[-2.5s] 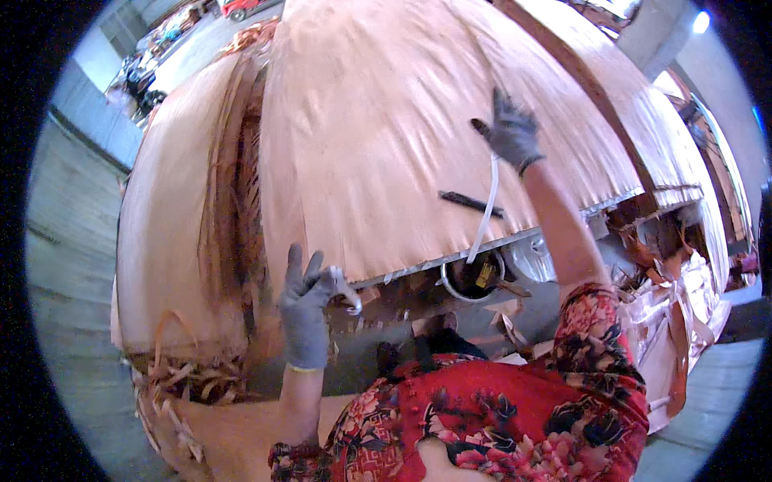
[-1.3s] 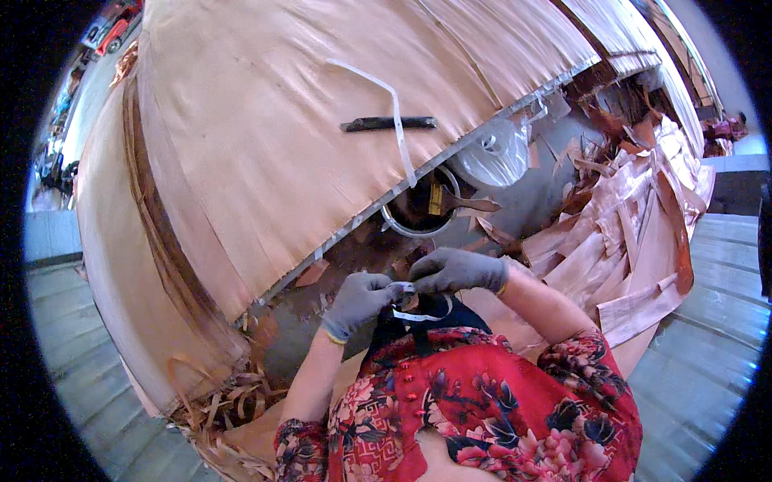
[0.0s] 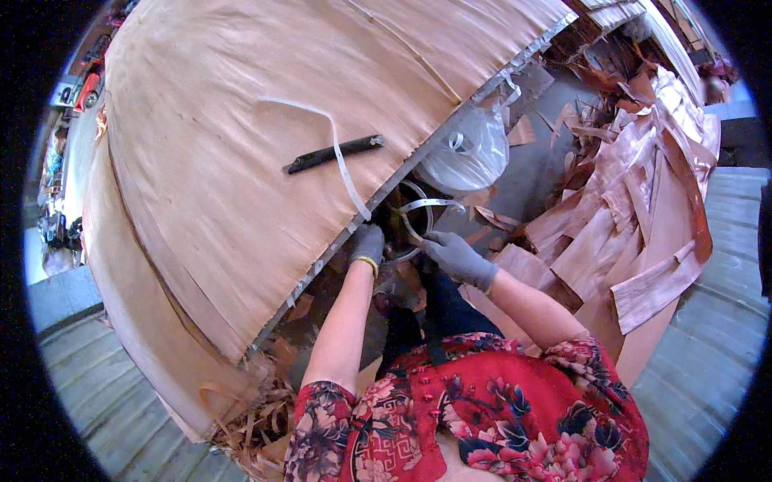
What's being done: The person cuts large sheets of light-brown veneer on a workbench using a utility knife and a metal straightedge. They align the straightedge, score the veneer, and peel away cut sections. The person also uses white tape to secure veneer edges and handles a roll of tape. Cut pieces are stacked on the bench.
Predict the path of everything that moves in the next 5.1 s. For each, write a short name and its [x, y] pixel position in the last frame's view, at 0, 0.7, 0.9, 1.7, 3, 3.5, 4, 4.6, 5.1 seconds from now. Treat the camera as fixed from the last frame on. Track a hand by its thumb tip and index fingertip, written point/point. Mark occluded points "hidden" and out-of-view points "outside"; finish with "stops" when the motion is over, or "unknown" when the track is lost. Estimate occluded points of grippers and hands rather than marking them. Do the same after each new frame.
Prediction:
short white perforated tape strip: [426, 204] [283, 389] [306, 433] [275, 372] [262, 322] [270, 332] [278, 343] [220, 366] [183, 388]
yellow brush with wooden handle: [407, 225] [402, 224] [419, 221] hidden [431, 212] [431, 212] [431, 212] [431, 212] hidden
left hand: [374, 222]/[376, 222] [295, 410]/[303, 416] [323, 387]/[330, 391] [237, 408]/[253, 415] [257, 331]/[263, 336] [227, 314]/[190, 317] [263, 288]/[226, 278] [219, 371]/[208, 360] [165, 400]/[163, 392]
right hand: [423, 240]/[423, 247] [428, 247]/[424, 222] [448, 240]/[440, 218] [343, 320]/[344, 312] [260, 317]/[271, 304] [260, 316]/[269, 302] [288, 351]/[287, 345] [234, 370]/[239, 367] [209, 376]/[208, 374]

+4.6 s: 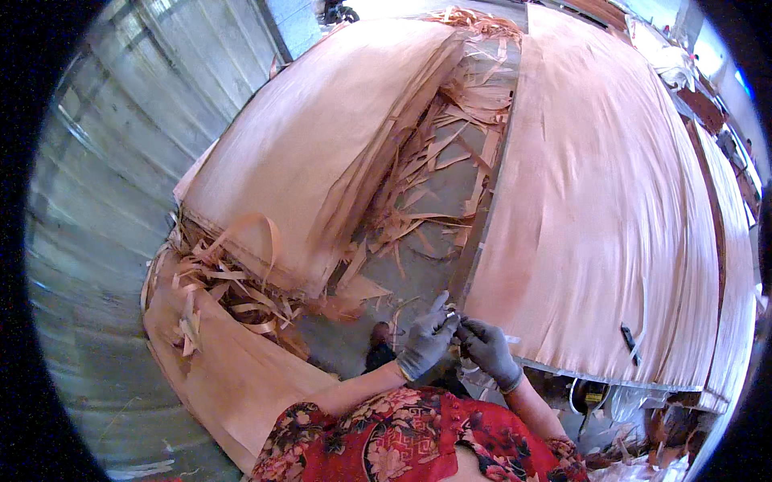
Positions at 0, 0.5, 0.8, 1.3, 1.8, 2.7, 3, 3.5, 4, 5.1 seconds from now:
short white perforated tape strip: [452, 313] [342, 236] [349, 177] [458, 131] [523, 187] [523, 210] [534, 251] [514, 256] hidden [537, 93]
left hand: [454, 317]/[452, 297] [299, 200]/[306, 195] [347, 176]/[350, 179] [466, 129]/[463, 136] [494, 173]/[514, 179] [512, 195]/[533, 210] [511, 193]/[533, 208] [510, 235]/[528, 254] [510, 233]/[523, 251] [521, 94]/[533, 84]
right hand: [460, 333]/[456, 333] [395, 283]/[394, 280] [384, 239]/[405, 211] [455, 136]/[452, 135] [519, 185]/[506, 185] [519, 212]/[510, 214] [527, 250]/[517, 249] [512, 256]/[501, 264] [494, 217]/[492, 218] [538, 93]/[540, 102]

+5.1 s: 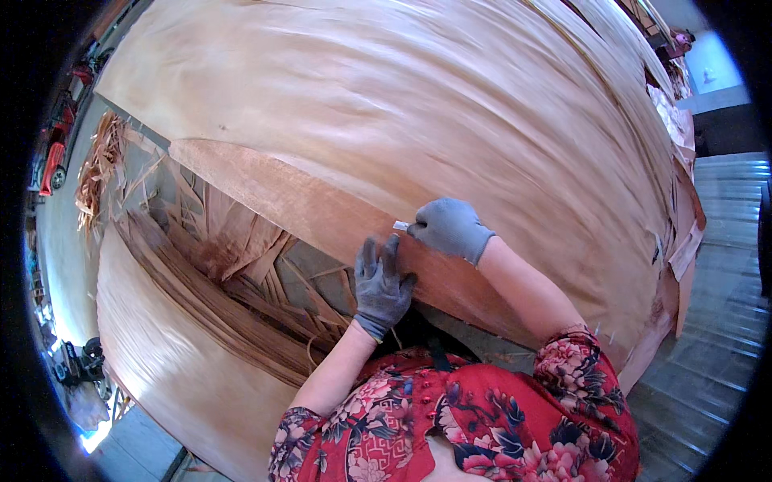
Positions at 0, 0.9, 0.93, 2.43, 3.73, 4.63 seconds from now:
short white perforated tape strip: [401, 225] hidden hidden [515, 288] [197, 152] [190, 143]
long reddish-brown veneer strip: [374, 235] [374, 235] [374, 235] [374, 235] [374, 235] [295, 196]
left hand: [415, 275]/[395, 237] [404, 183]/[391, 147] [403, 182]/[391, 147] [499, 273]/[502, 215] [224, 187]/[201, 160] [257, 188]/[245, 157]
right hand: [413, 230]/[428, 231] [411, 246]/[412, 256] [418, 252]/[420, 264] [503, 300]/[502, 302] [195, 151]/[216, 131] [196, 129]/[206, 130]

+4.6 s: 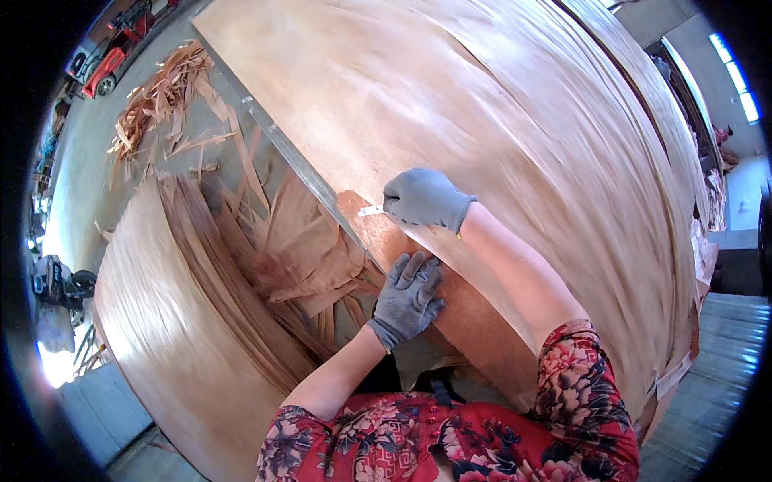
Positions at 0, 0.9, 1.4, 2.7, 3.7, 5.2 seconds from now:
short white perforated tape strip: [370, 211] [335, 205] [371, 216] [367, 224] hidden hidden
left hand: [441, 302]/[440, 265] [434, 305]/[416, 268] [377, 268]/[333, 251] [385, 242]/[337, 188] [388, 174]/[357, 140] [528, 342]/[549, 319]
right hand: [390, 201]/[398, 206] [342, 176]/[350, 190] [387, 210]/[391, 215] [391, 218]/[390, 220] [403, 218]/[407, 218] [567, 423]/[560, 426]

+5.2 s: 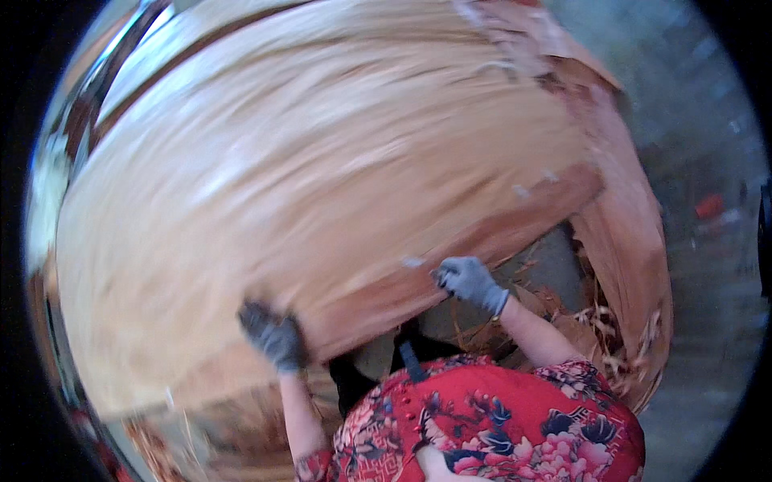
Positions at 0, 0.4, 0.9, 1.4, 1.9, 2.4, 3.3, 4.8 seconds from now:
long bent white tape strip: hidden [496, 59] [496, 59] [498, 63] [519, 121] [600, 227] [645, 181] [580, 101]
left hand: [288, 310]/[252, 298] [294, 298]/[246, 290] [403, 185]/[371, 157] [411, 189]/[379, 162] [400, 184]/[375, 156] [562, 232]/[565, 210] [626, 177]/[621, 177] [573, 117]/[573, 125]
right hand: [436, 272]/[443, 278] [505, 264]/[505, 270] [505, 131]/[502, 124] [469, 72]/[466, 70] [526, 141]/[520, 134] [594, 230]/[588, 219] [635, 180]/[624, 175] [576, 99]/[571, 100]

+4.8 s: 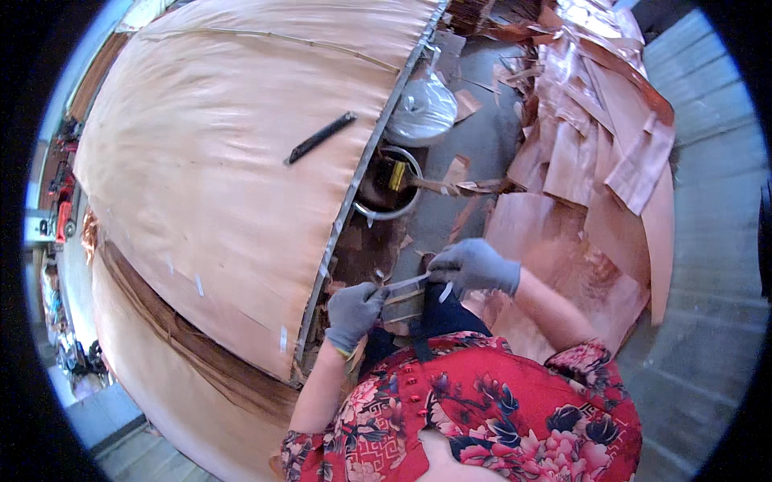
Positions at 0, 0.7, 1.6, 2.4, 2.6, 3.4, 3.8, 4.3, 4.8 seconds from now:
long bent white tape strip: [408, 282] [394, 154] hidden outside outside outside [236, 477] [234, 434] [223, 414]
black utility knife: [320, 137] [320, 137] [320, 137] [322, 132] [342, 111] [234, 437] [236, 443] [221, 405] [198, 374]
yellow brush with wooden handle: [413, 180] [426, 192] [407, 179] [407, 179] [407, 179] hidden hidden hidden hidden
long curled veneer offcut: hidden hidden [274, 463] [274, 463] [274, 463] [274, 463] [274, 463] [277, 459] [220, 446]
left hand: [385, 289]/[375, 298] [372, 201]/[373, 209] [362, 370]/[362, 366] outside [432, 462]/[441, 461] [253, 450]/[258, 445] [253, 452]/[261, 450] [282, 439]/[291, 448] [200, 412]/[201, 405]
right hand: [439, 272]/[434, 265] [452, 213]/[433, 190] [383, 303]/[346, 287] [338, 122]/[318, 120] [359, 115]/[364, 107] [246, 450]/[247, 440] [244, 452]/[246, 448] [231, 418]/[231, 415] [207, 383]/[211, 384]

